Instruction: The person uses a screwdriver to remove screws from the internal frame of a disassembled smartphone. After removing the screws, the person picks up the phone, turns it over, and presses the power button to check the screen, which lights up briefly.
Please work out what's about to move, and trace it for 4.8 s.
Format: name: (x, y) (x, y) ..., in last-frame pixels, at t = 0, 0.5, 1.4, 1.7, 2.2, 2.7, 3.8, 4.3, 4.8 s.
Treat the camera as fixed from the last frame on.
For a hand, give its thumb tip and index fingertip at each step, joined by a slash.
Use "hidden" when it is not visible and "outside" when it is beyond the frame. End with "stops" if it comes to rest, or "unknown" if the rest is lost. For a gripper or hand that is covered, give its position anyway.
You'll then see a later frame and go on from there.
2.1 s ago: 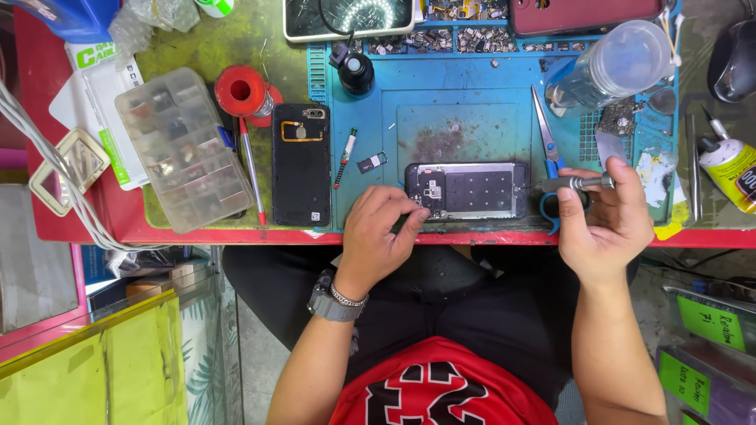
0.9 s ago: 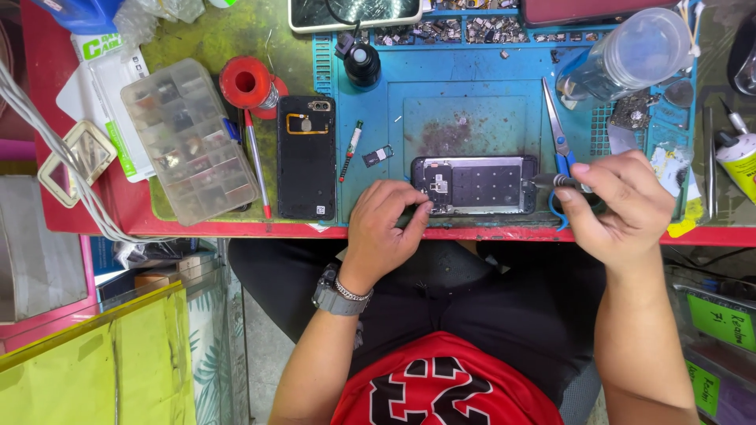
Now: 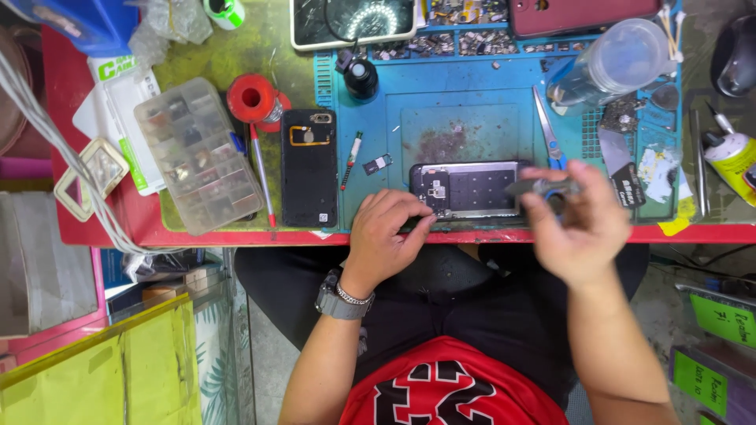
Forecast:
silver precision screwdriver: (543, 187) (461, 231) (501, 200) (587, 157) (569, 193) (563, 199) (582, 176) (566, 157) (633, 160)
left hand: (432, 217)/(429, 214) (433, 217)/(432, 218) (445, 226)/(437, 200) (437, 220)/(433, 201) (436, 217)/(433, 200) (436, 218)/(431, 201) (436, 220)/(432, 200) (436, 220)/(432, 201) (441, 227)/(435, 201)
right hand: (530, 199)/(572, 166) (443, 229)/(454, 216) (488, 207)/(531, 172) (582, 165)/(641, 135) (561, 202)/(601, 172) (556, 206)/(573, 188) (583, 187)/(629, 149) (564, 162)/(593, 136) (630, 159)/(702, 122)

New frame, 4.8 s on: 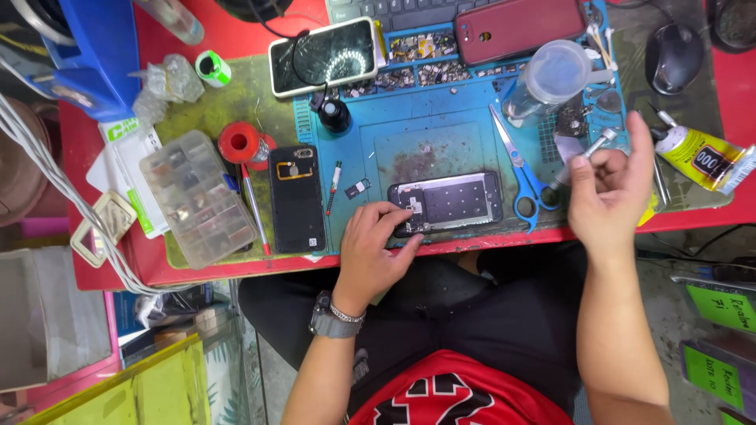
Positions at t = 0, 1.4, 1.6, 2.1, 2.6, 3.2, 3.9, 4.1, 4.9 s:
black smartphone with exposed internal frame: (445, 203) (452, 237) (456, 213) (477, 200) (471, 230) (483, 252) (483, 250) (484, 249) (499, 246)
silver precision screwdriver: (584, 158) (597, 153) (616, 152) (625, 153) stops
left hand: (418, 236)/(410, 213) (463, 261)/(452, 199) (468, 233)/(499, 213) (508, 247)/(510, 239) (498, 290)/(432, 255) (496, 322)/(437, 266) (479, 325)/(450, 253) (483, 324)/(453, 255) (498, 314)/(453, 258)
right hand: (580, 157)/(634, 118) (593, 159)/(616, 136) (613, 158)/(632, 140) (631, 164)/(650, 158) (523, 248)/(480, 212) (530, 273)/(478, 216) (505, 269)/(493, 224) (506, 270)/(499, 222) (538, 266)/(495, 202)

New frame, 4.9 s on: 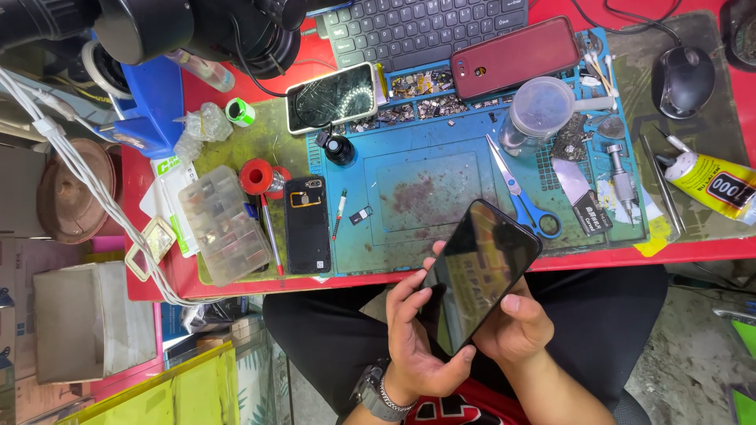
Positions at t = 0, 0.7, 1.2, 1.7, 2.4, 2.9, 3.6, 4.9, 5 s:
black smartphone with exposed internal frame: (477, 277) (482, 285) (492, 290) (493, 289) (493, 290) (488, 287) (486, 287) (429, 222) (430, 221)
left hand: (468, 345)/(427, 289) (472, 349)/(425, 302) (497, 353)/(432, 323) (498, 354)/(435, 323) (497, 353)/(435, 322) (494, 349)/(435, 315) (490, 346)/(435, 312) (415, 253)/(430, 243) (417, 257)/(411, 236)
right hand: (507, 299)/(471, 234) (516, 306)/(461, 246) (531, 296)/(460, 255) (532, 298)/(466, 251) (532, 300)/(466, 256) (526, 295)/(456, 252) (523, 295)/(460, 250) (480, 296)/(479, 268) (483, 318)/(476, 293)

